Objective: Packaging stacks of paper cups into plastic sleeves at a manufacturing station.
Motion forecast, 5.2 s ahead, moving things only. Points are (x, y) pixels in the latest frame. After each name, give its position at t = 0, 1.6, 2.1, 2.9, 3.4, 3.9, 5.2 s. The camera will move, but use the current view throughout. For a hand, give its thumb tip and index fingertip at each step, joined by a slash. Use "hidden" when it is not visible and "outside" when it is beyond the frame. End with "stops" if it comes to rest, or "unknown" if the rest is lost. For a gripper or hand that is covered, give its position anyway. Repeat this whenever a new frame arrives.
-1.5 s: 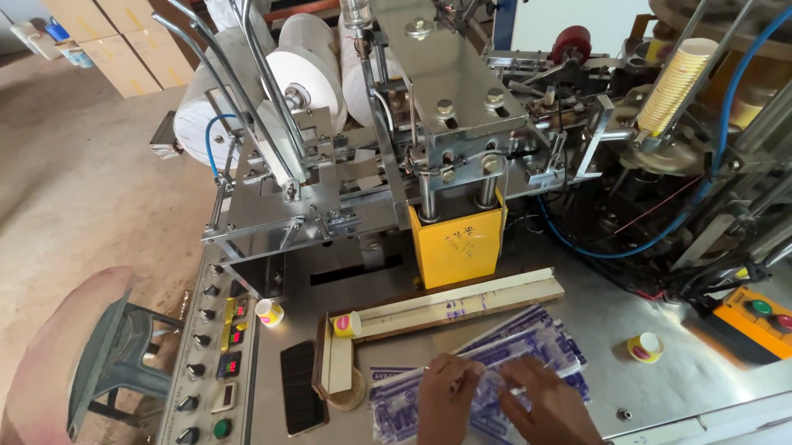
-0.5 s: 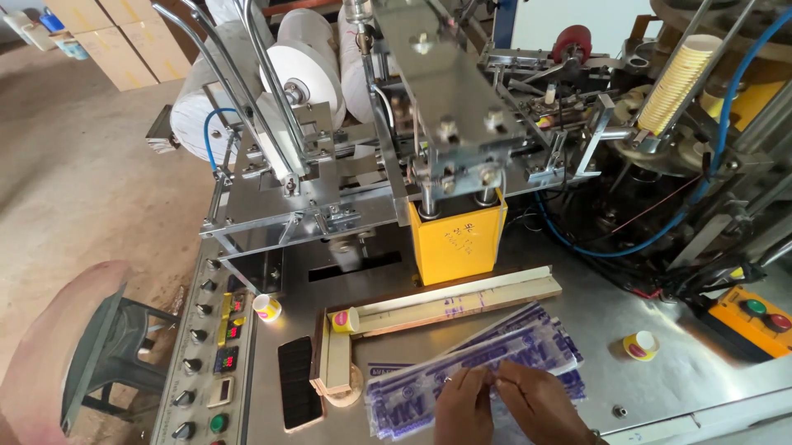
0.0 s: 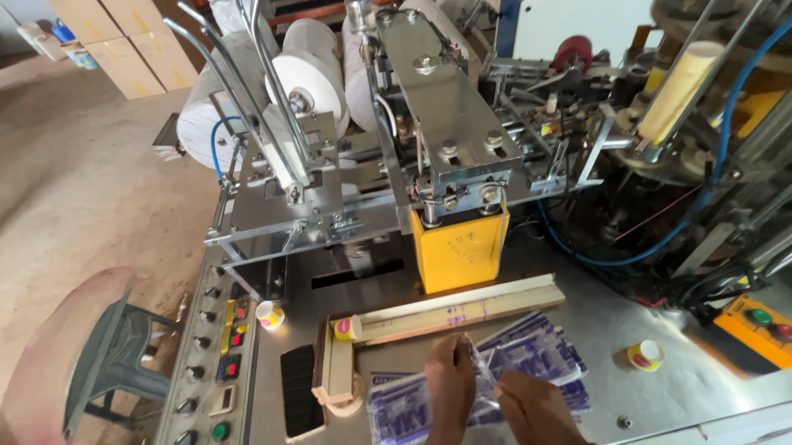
stack of yellow paper cups: (679, 91) (674, 65) outside (397, 323) (377, 328) stops
clear plastic sleeve with purple print: (483, 377) hidden hidden (413, 405) (416, 397) (437, 388) (460, 391)
right hand: (499, 396)/(507, 401) (627, 104)/(703, 72) outside (432, 340)/(427, 349) (421, 346)/(422, 324) (475, 366)/(468, 370) (529, 341)/(530, 332)

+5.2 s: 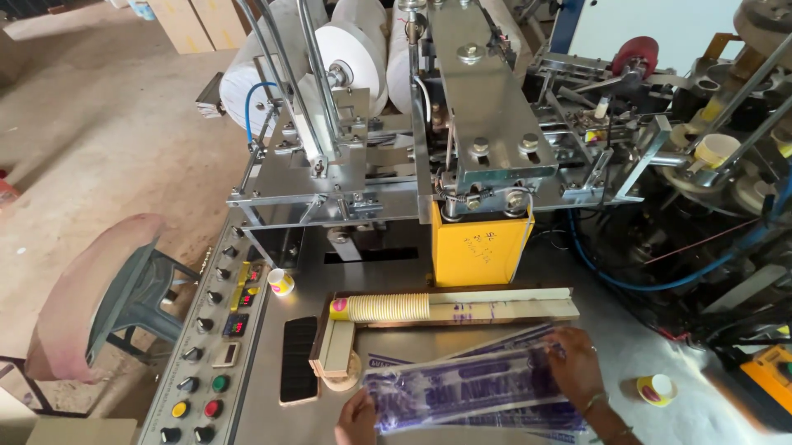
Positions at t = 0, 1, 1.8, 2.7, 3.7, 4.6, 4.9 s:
clear plastic sleeve with purple print: (464, 387) (448, 391) (451, 382) (470, 390) stops
pile of purple-printed plastic sleeves: (485, 398) (485, 398) (476, 385) (474, 395) stops
left hand: (370, 400)/(365, 389) (401, 402)/(383, 378) (395, 383)/(392, 361) (447, 430)/(424, 358) (426, 440)/(418, 364) (385, 408)/(350, 382) (390, 399)/(356, 375)
right hand: (545, 350)/(549, 341) (501, 372)/(500, 359) (491, 422)/(497, 359) outside/(514, 356) (545, 442)/(526, 362) (547, 426)/(583, 369) (552, 422)/(589, 388)

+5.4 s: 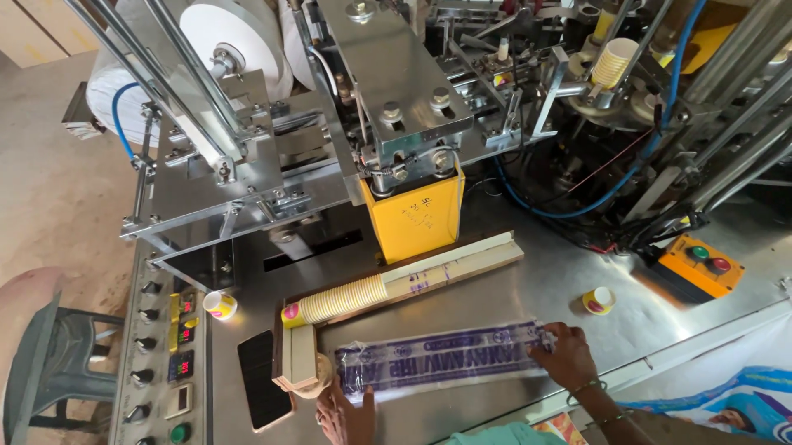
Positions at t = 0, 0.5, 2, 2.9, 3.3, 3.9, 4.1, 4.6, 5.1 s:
single yellow paper cup: (598, 302) (598, 302) (598, 302) (598, 302) (597, 296) (612, 285) (612, 285) (612, 288) (577, 303)
clear plastic sleeve with purple print: (443, 358) (443, 360) (440, 358) (440, 340) (448, 337) (447, 336) (438, 339) (447, 339) (447, 339)
pile of purple-printed plastic sleeves: (443, 363) (443, 365) (440, 363) (440, 345) (449, 341) (448, 341) (439, 343) (448, 342) (448, 342)
left hand: (370, 392)/(332, 377) (373, 394)/(335, 376) (371, 393)/(329, 373) (377, 394)/(343, 373) (375, 394)/(344, 374) (382, 396)/(352, 373) (380, 401)/(347, 375) (379, 391)/(356, 370) (384, 383)/(371, 365)
right hand: (527, 349)/(543, 332) (521, 353)/(537, 347) (515, 353)/(541, 332) (513, 318)/(533, 296) (586, 310)/(594, 290) (559, 305)/(564, 290) (530, 313)/(534, 300) (611, 299)/(612, 269) (600, 289)/(565, 303)

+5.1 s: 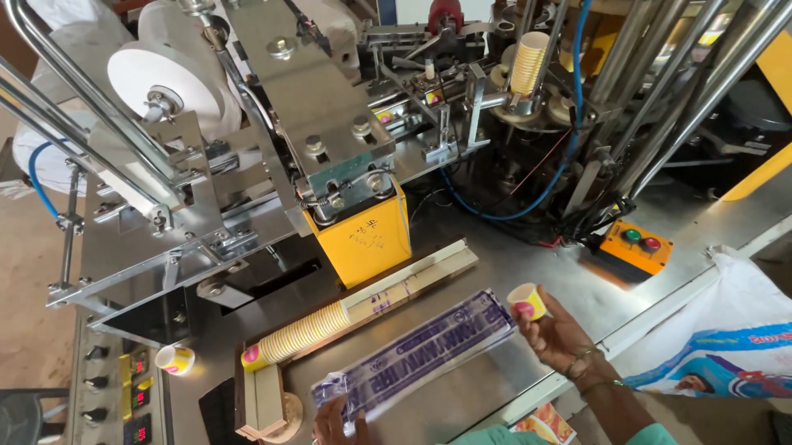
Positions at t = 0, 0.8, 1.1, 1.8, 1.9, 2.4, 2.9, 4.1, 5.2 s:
single yellow paper cup: (527, 303) (438, 377) (434, 387) (427, 406) (428, 411) (444, 440) outside (457, 401) hidden
left hand: (358, 415)/(342, 398) (438, 407)/(431, 384) (431, 413)/(421, 399) (416, 412)/(414, 399) (417, 411)/(417, 403) (427, 423)/(433, 420) (436, 432)/(435, 428) (442, 411)/(448, 399) unknown
right hand: (546, 286)/(517, 304) (455, 394)/(440, 357) (444, 408)/(429, 362) (442, 381)/(417, 376) (438, 401)/(418, 380) (455, 392)/(450, 403) (458, 440)/(453, 442) (435, 422)/(435, 395) (667, 318)/(643, 334)

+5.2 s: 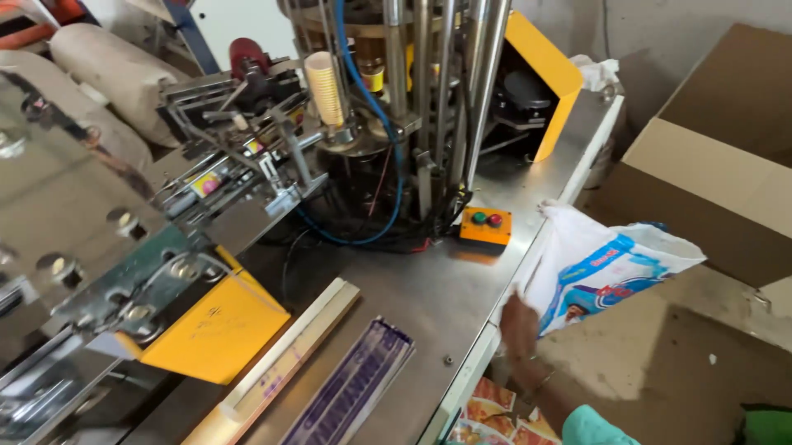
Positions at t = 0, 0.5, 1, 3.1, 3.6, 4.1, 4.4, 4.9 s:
stack of yellow paper cups: (325, 89) (325, 89) (325, 89) (320, 61) outside (314, 339) (273, 370) (250, 388)
clear plastic sleeve with purple print: (349, 389) (349, 389) (349, 389) hidden hidden (318, 423) (324, 426) (298, 434)
right hand: (523, 288)/(512, 308) (750, 257)/(705, 262) (515, 311)/(509, 309) (289, 63)/(329, 31) outside (322, 335)/(321, 338) (317, 348)/(314, 331) (273, 382)/(260, 360)

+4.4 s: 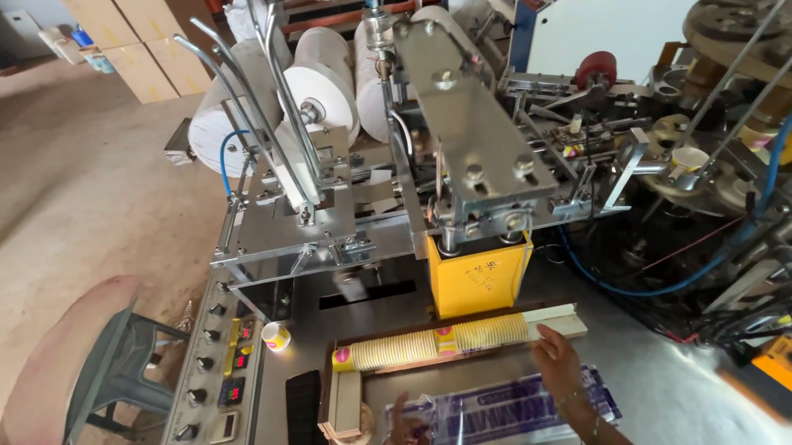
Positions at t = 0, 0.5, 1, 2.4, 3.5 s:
stack of yellow paper cups: (391, 350) (391, 350) (391, 350) (391, 350) (449, 342)
stack of yellow paper cups: (483, 334) (467, 334) (454, 338) (460, 337) (494, 407)
clear plastic sleeve with purple print: (493, 410) (497, 403) (497, 403) (470, 405) hidden
left hand: (426, 422)/(409, 391) (460, 396)/(460, 394) (467, 385)/(465, 390) (354, 407)/(359, 406) (428, 360)/(425, 360)
right hand: (532, 345)/(534, 328) (493, 344)/(489, 319) (479, 350)/(481, 334) (569, 398)/(559, 376) (443, 355)/(433, 305)

